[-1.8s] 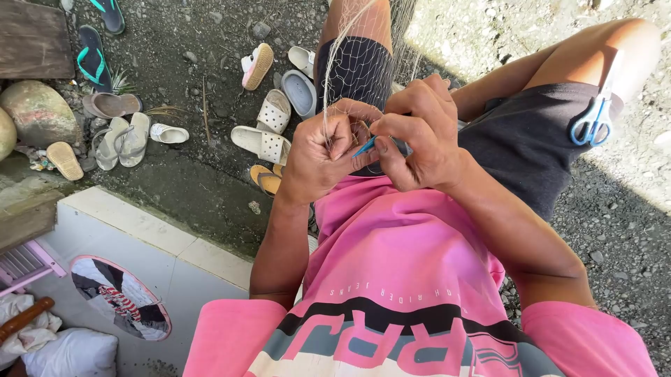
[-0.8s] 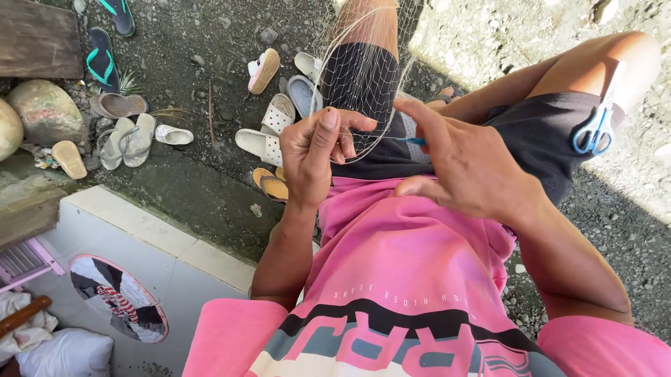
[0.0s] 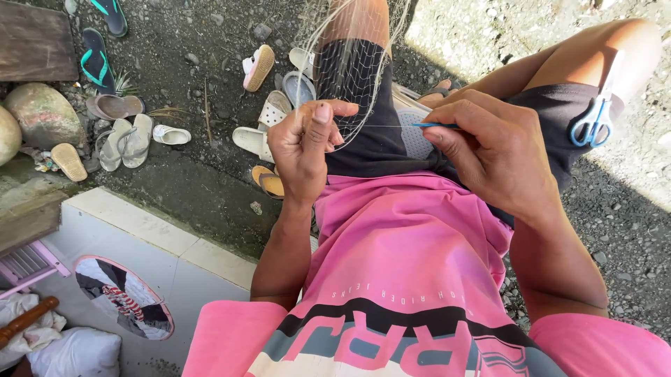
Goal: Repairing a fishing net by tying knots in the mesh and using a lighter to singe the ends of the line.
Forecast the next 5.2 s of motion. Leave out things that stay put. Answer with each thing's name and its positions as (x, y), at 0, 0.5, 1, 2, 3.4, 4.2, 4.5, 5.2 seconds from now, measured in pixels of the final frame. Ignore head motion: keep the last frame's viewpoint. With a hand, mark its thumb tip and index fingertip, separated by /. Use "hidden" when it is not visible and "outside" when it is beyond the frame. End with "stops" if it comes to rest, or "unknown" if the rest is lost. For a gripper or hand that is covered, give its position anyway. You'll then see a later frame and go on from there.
nylon fishing net: (348, 73) (349, 70) (336, 62) (353, 58) (347, 79) (355, 78) (357, 78) (357, 87)
blue netting needle: (435, 126) (444, 128) (425, 109) (442, 121) hidden (438, 230) (415, 247) (411, 148)
left hand: (323, 110)/(336, 136) (327, 99)/(352, 113) (314, 93)/(343, 107) (334, 92)/(358, 110) (367, 135)/(330, 141) (377, 133)/(338, 149) (375, 134)/(338, 150) (348, 156)/(332, 154)
right hand: (428, 130)/(428, 126) (430, 149)/(416, 109) (434, 116)/(415, 103) (442, 77)/(431, 120) (389, 158)/(371, 149) (412, 229)/(384, 210) (400, 228)/(356, 223) (421, 149)/(405, 148)

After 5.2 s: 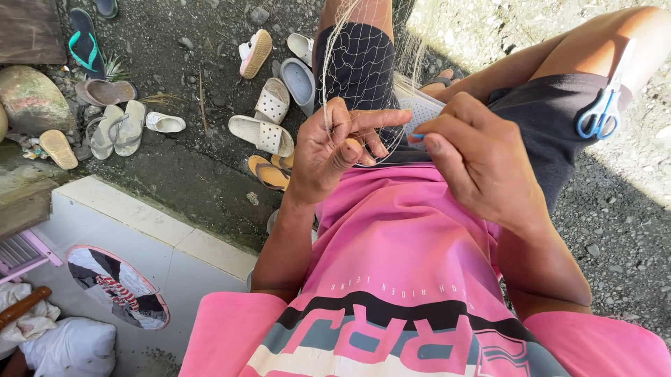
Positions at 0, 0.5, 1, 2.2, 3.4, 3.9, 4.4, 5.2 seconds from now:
nylon fishing net: (365, 71) (368, 72) (372, 70) (367, 71) (376, 60) (453, 55) (414, 52) (388, 82)
blue netting needle: (419, 136) (416, 133) (423, 132) (365, 187) (439, 166) (515, 140) (595, 114) (460, 161)
blue-handled scissors: (606, 101) (606, 101) (606, 101) (606, 101) (606, 101) (624, 62) (542, 119) (433, 167)
left hand: (354, 144)/(336, 142) (360, 160)/(340, 141) (357, 155)/(344, 141) (331, 196)/(342, 144) (397, 124)/(363, 150) (459, 95)/(430, 121) (419, 111)/(383, 129) (404, 145)/(378, 173)
right hand: (430, 138)/(412, 137) (405, 130)/(417, 131) (409, 126)/(422, 129) (374, 185)/(364, 167) (400, 159)/(393, 161) (610, 67)/(644, 52) (562, 84)/(555, 54) (410, 154)/(409, 161)

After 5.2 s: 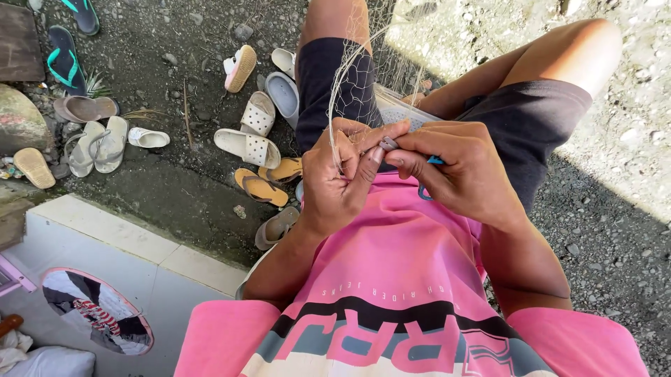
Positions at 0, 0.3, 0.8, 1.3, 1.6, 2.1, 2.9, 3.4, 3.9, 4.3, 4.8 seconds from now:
nylon fishing net: (365, 89) (354, 83) (323, 65) (383, 64) (378, 84) (355, 95) (347, 90) (340, 89) (339, 88) (342, 88) (345, 86)
blue netting needle: (435, 160) (458, 122) (486, 93) (533, 98) (542, 101) (438, 183) (435, 165) (412, 156) (410, 150) (406, 152) (411, 156)
blue-handled scissors: (411, 168) (424, 152) (424, 130) (470, 124) (492, 107) (394, 163) (377, 153) (368, 147) (365, 145) (362, 144) (365, 135)
left hand: (382, 147)/(359, 174) (375, 139)/(353, 160) (252, 94)/(282, 79) (292, 96)/(316, 115) (389, 153)/(352, 151) (371, 161)/(336, 182) (356, 151)/(333, 175) (349, 160)/(330, 174) (347, 157)/(328, 168) (344, 161)/(329, 172) (354, 158)/(337, 168)
right hand: (389, 155)/(388, 163) (414, 112)/(403, 130) (464, 86)/(448, 94) (513, 86)/(497, 93) (516, 81)/(506, 86) (394, 166)/(396, 165) (381, 160)/(383, 156) (367, 161)/(366, 144) (367, 159)/(367, 142) (362, 161)/(358, 142) (373, 148)/(372, 131)

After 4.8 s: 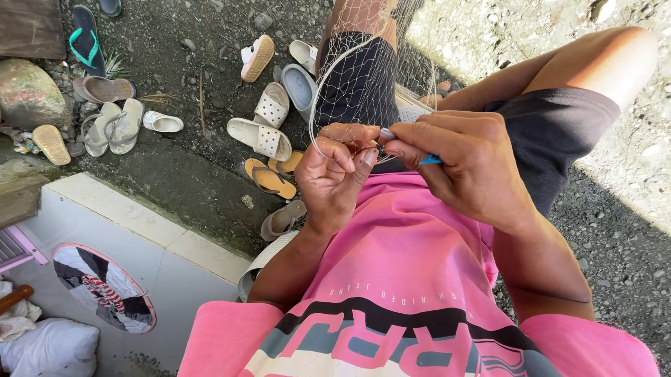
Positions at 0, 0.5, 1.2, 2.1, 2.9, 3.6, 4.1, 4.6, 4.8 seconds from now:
nylon fishing net: (367, 84) (364, 83) (364, 83) (360, 80) (344, 49) (344, 82) (343, 91) (341, 89) (337, 83)
blue netting needle: (431, 160) (436, 147) (432, 144) (620, 83) (423, 130) (437, 123) (393, 179) (380, 178) (393, 177)
blue-handled scissors: (389, 136) (387, 138) (386, 134) (550, 113) (478, 121) (401, 129) (342, 158) (345, 154) (351, 151)
left hand: (371, 157)/(352, 166) (369, 162)/(347, 171) (367, 162)/(345, 170) (361, 140)/(343, 138) (316, 48)/(337, 40) (330, 134)/(300, 132) (321, 159)/(303, 158) (324, 160)/(310, 162) (322, 157)/(309, 157)
right hand: (393, 149)/(392, 132) (379, 154)/(383, 136) (383, 148)/(377, 131) (561, 62)/(561, 90) (394, 132)/(395, 126) (395, 116)/(388, 116) (349, 170)/(354, 164) (352, 159)/(354, 157) (357, 158)/(358, 157)

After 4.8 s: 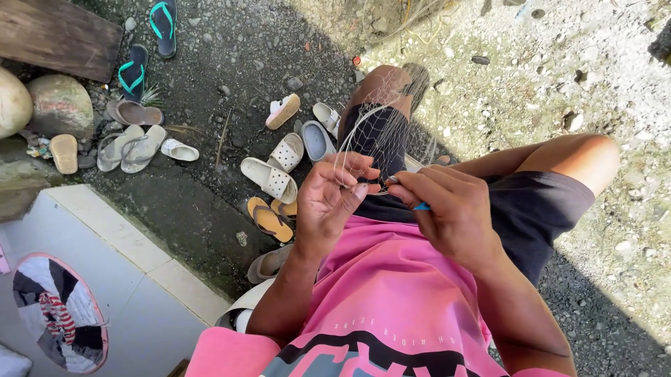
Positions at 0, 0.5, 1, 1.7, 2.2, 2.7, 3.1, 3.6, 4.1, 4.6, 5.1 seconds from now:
nylon fishing net: (386, 131) (385, 133) (386, 133) (381, 132) (388, 132) (371, 130) (373, 129) (378, 128) stops
blue netting needle: (421, 207) (413, 203) (417, 195) (423, 200) (414, 204) (417, 192) (431, 191) (410, 194) (420, 194) (430, 185) (411, 186)
blue-handled scissors: (390, 182) (380, 189) (400, 202) (387, 189) (388, 185) (388, 183) (388, 182) (380, 184) (388, 178) hidden hidden
left hand: (363, 185)/(352, 184) (361, 188)/(348, 183) (366, 186)/(352, 182) (363, 186)/(351, 177) (371, 189)/(362, 184) (319, 156)/(327, 150) (345, 166)/(338, 152) (361, 180)/(353, 169) (355, 175)/(355, 163) (339, 164)/(346, 148) (342, 163)/(348, 152)
right hand: (395, 188)/(394, 189) (383, 197)/(387, 195) (381, 197)/(385, 201) (380, 194)/(389, 193) (391, 188)/(390, 187) (394, 184)/(391, 185) (383, 191)/(387, 186) (378, 192)/(380, 191) (390, 183)/(388, 186) (379, 182)/(376, 172) (385, 180)/(382, 174)

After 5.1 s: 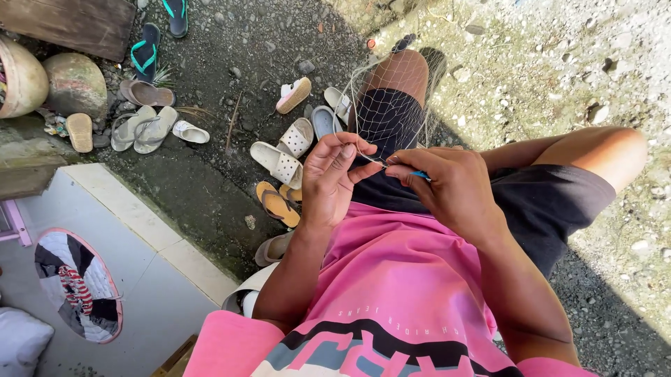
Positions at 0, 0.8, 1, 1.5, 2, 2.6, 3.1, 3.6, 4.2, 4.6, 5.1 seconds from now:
nylon fishing net: (390, 110) (387, 119) (385, 119) (387, 119) (376, 115) (396, 112) (374, 93) (405, 98) (404, 89) (395, 115) (400, 114)
blue netting needle: (420, 175) (414, 198) (410, 197) (490, 173) (618, 170) (642, 168) (654, 161) (522, 105) (474, 90) outside (545, 171)
blue-handled scissors: hidden (389, 176) (387, 174) (500, 196) (572, 210) (588, 203) (601, 197) (613, 198) stops
left hand: (350, 148)/(357, 138) (371, 174)/(359, 158) (374, 173)/(361, 156) (359, 154)/(348, 148) (337, 141)/(324, 135) (365, 113)/(370, 123) (323, 99)/(333, 114) (377, 122)/(354, 117) (434, 130)/(389, 130) (381, 130)/(351, 124) (399, 144)/(363, 135)
right hand: (393, 167)/(391, 161) (390, 176)/(396, 178) (392, 175)/(398, 177) (465, 147)/(448, 151) (604, 158)/(588, 161) (634, 149)/(638, 160) (627, 155)/(644, 160) (511, 126)/(482, 99) (465, 102)/(440, 78) outside (488, 150)/(509, 135)

